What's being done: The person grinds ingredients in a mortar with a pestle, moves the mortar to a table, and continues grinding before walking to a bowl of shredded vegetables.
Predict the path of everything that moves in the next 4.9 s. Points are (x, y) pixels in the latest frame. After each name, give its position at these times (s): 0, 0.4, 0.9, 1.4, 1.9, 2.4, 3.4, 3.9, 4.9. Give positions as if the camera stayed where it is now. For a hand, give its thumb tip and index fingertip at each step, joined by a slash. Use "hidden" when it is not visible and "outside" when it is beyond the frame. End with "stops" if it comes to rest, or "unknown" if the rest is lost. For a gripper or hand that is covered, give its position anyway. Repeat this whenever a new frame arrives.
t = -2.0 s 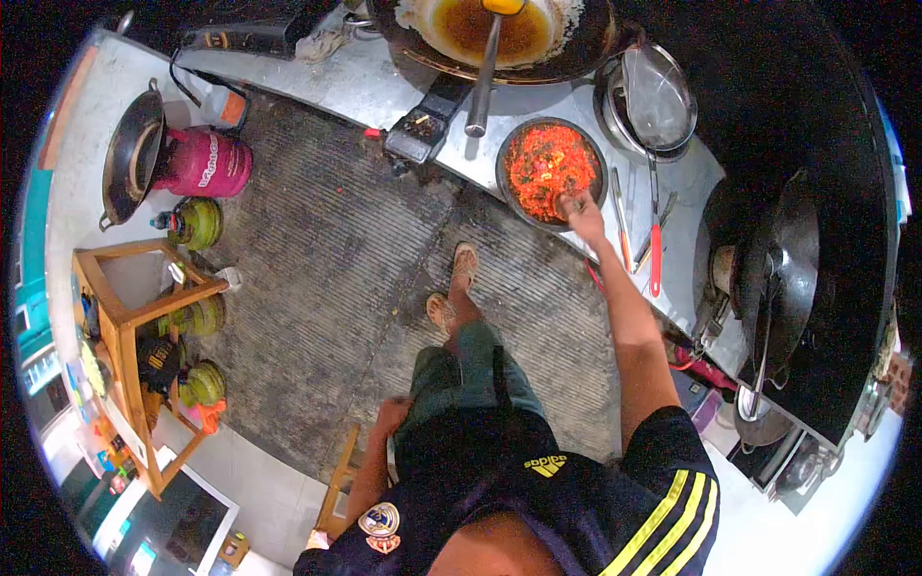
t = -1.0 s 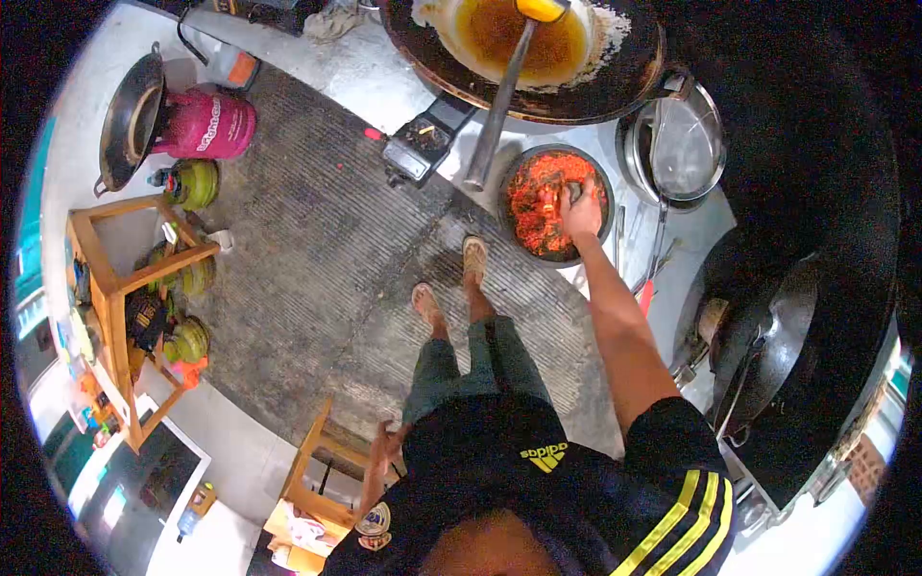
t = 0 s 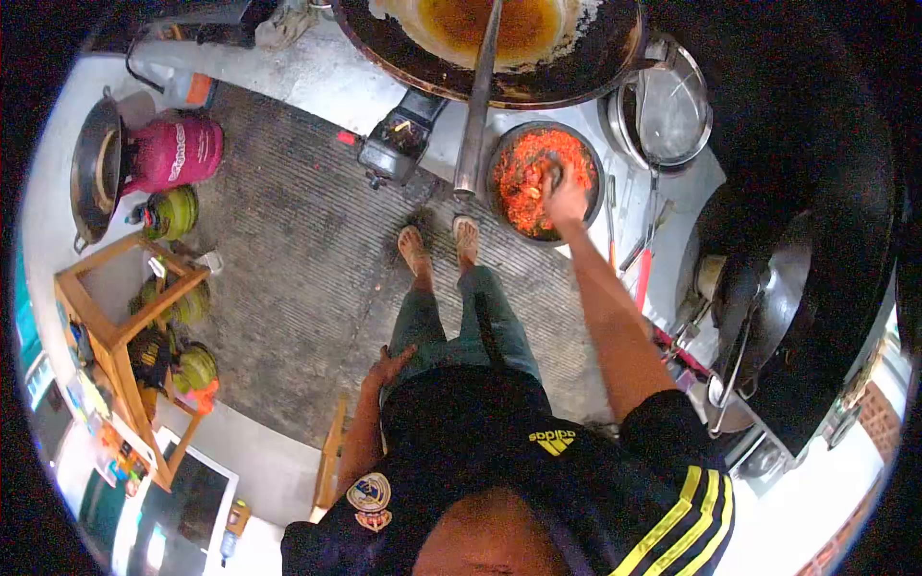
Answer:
stone pestle: (553, 179) (567, 169) (551, 177) (557, 177) (565, 147) (552, 185) (552, 178) (549, 165) (551, 171)
right hand: (548, 170)/(564, 167) (554, 164)/(559, 155) (544, 175)/(556, 174) (554, 176)/(562, 174) (556, 146)/(569, 150) (546, 186)/(562, 178) (545, 178)/(565, 169) (540, 163)/(554, 158) (545, 172)/(560, 167)

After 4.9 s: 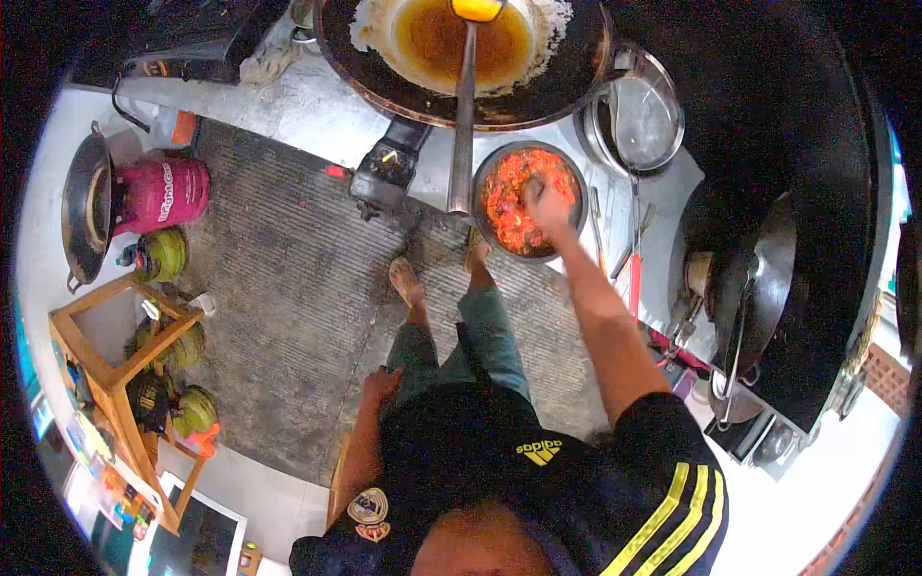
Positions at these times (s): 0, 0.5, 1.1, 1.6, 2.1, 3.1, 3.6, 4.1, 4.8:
stone pestle: (534, 189) (547, 177) (532, 179) (510, 198) (538, 176) (531, 181) (534, 201) (554, 196) (546, 219)
right hand: (529, 190)/(543, 183) (540, 175)/(558, 166) (524, 173)/(541, 165) (506, 196)/(520, 187) (533, 173)/(536, 177) (523, 182)/(542, 172) (528, 200)/(545, 196) (545, 194)/(555, 188) (542, 221)/(556, 204)

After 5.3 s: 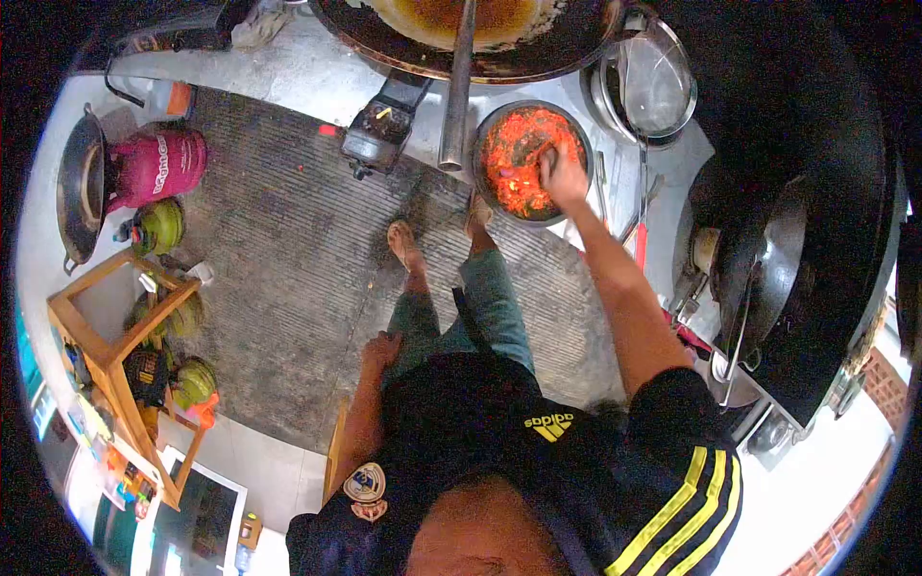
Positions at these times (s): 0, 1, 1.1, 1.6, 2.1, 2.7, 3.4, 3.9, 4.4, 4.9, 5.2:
stone pestle: (549, 160) (532, 176) (541, 168) (527, 171) (542, 157) (529, 174) (527, 169) (524, 181) (526, 178) (534, 191) (552, 184)
right hand: (544, 163)/(562, 152) (526, 178)/(549, 162) (531, 168)/(549, 156) (522, 167)/(540, 158) (540, 155)/(556, 138) (522, 173)/(541, 158) (519, 172)/(530, 162) (516, 183)/(538, 169) (518, 178)/(532, 177) (526, 190)/(545, 185) (544, 180)/(560, 176)

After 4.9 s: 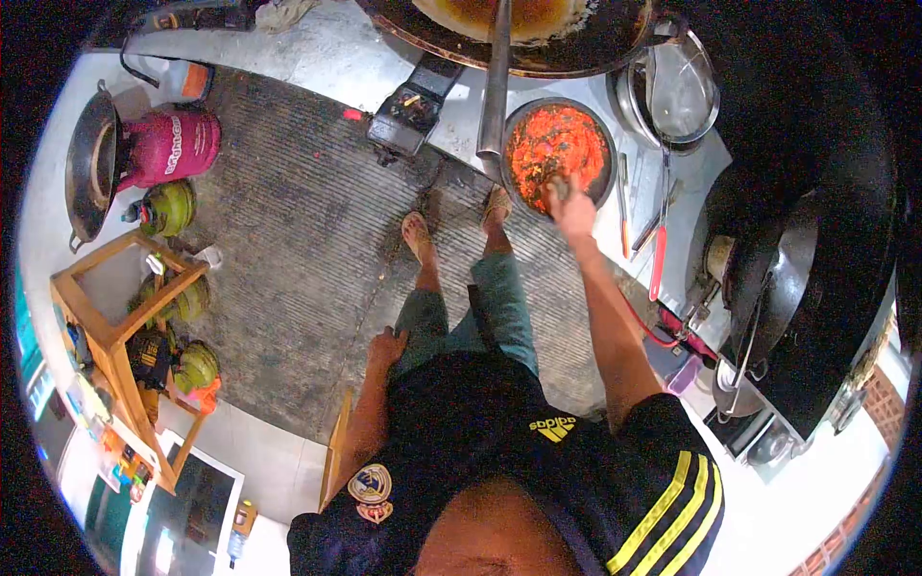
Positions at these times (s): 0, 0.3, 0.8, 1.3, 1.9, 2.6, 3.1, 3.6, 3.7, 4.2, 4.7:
stone pestle: (559, 189) (578, 182) (561, 187) (567, 182) (575, 176) (550, 182) (558, 149) (565, 144) (554, 152) (567, 124) (566, 124)
left hand: (406, 331)/(389, 333) (400, 333)/(384, 332) (389, 339)/(375, 335) (395, 339)/(381, 333) stops
right hand: (551, 186)/(570, 183) (570, 178)/(586, 174) (554, 183)/(571, 177) (554, 181)/(571, 173) (565, 169)/(584, 161) (548, 177)/(567, 169) (550, 145)/(566, 141) (555, 139)/(572, 135) (545, 151)/(564, 147) (558, 121)/(578, 116) (558, 121)/(578, 117)

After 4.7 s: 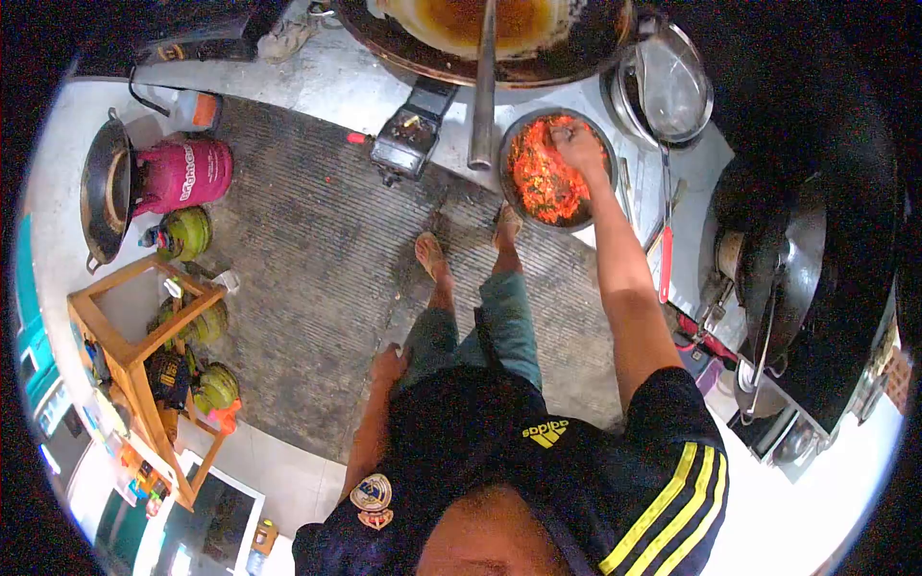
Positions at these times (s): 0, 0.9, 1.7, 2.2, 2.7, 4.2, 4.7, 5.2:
stone pestle: (562, 132) (558, 145) (554, 156) (547, 163) (545, 171) (565, 172) (573, 164) (567, 154)
right hand: (553, 130)/(573, 125) (547, 137)/(566, 137) (543, 153)/(559, 145) (540, 166)/(555, 156) (537, 171)/(555, 159) (560, 167)/(577, 168) (564, 157)/(582, 153) (559, 154)/(577, 150)

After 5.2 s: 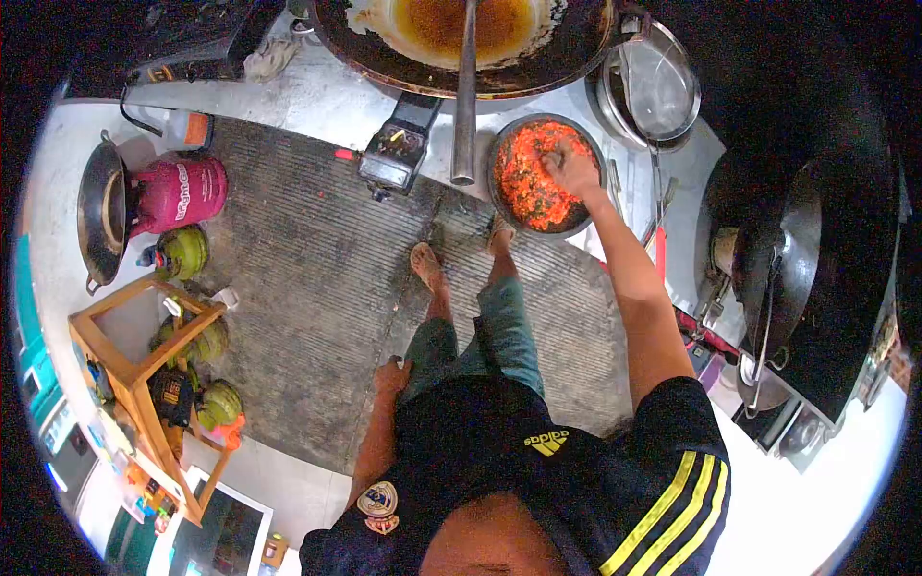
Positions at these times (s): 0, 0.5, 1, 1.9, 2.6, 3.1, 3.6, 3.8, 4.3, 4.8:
stone pestle: (555, 160) (550, 143) (542, 125) (543, 159) (547, 161) (543, 161) (540, 161) (535, 164) (545, 157) (526, 184)
right hand: (547, 160)/(564, 155) (545, 146)/(557, 141) (532, 128)/(551, 125) (536, 157)/(554, 144) (546, 150)/(565, 144) (540, 157)/(552, 153) (534, 161)/(552, 152) (524, 166)/(537, 159) (533, 155)/(549, 142) (521, 187)/(539, 180)

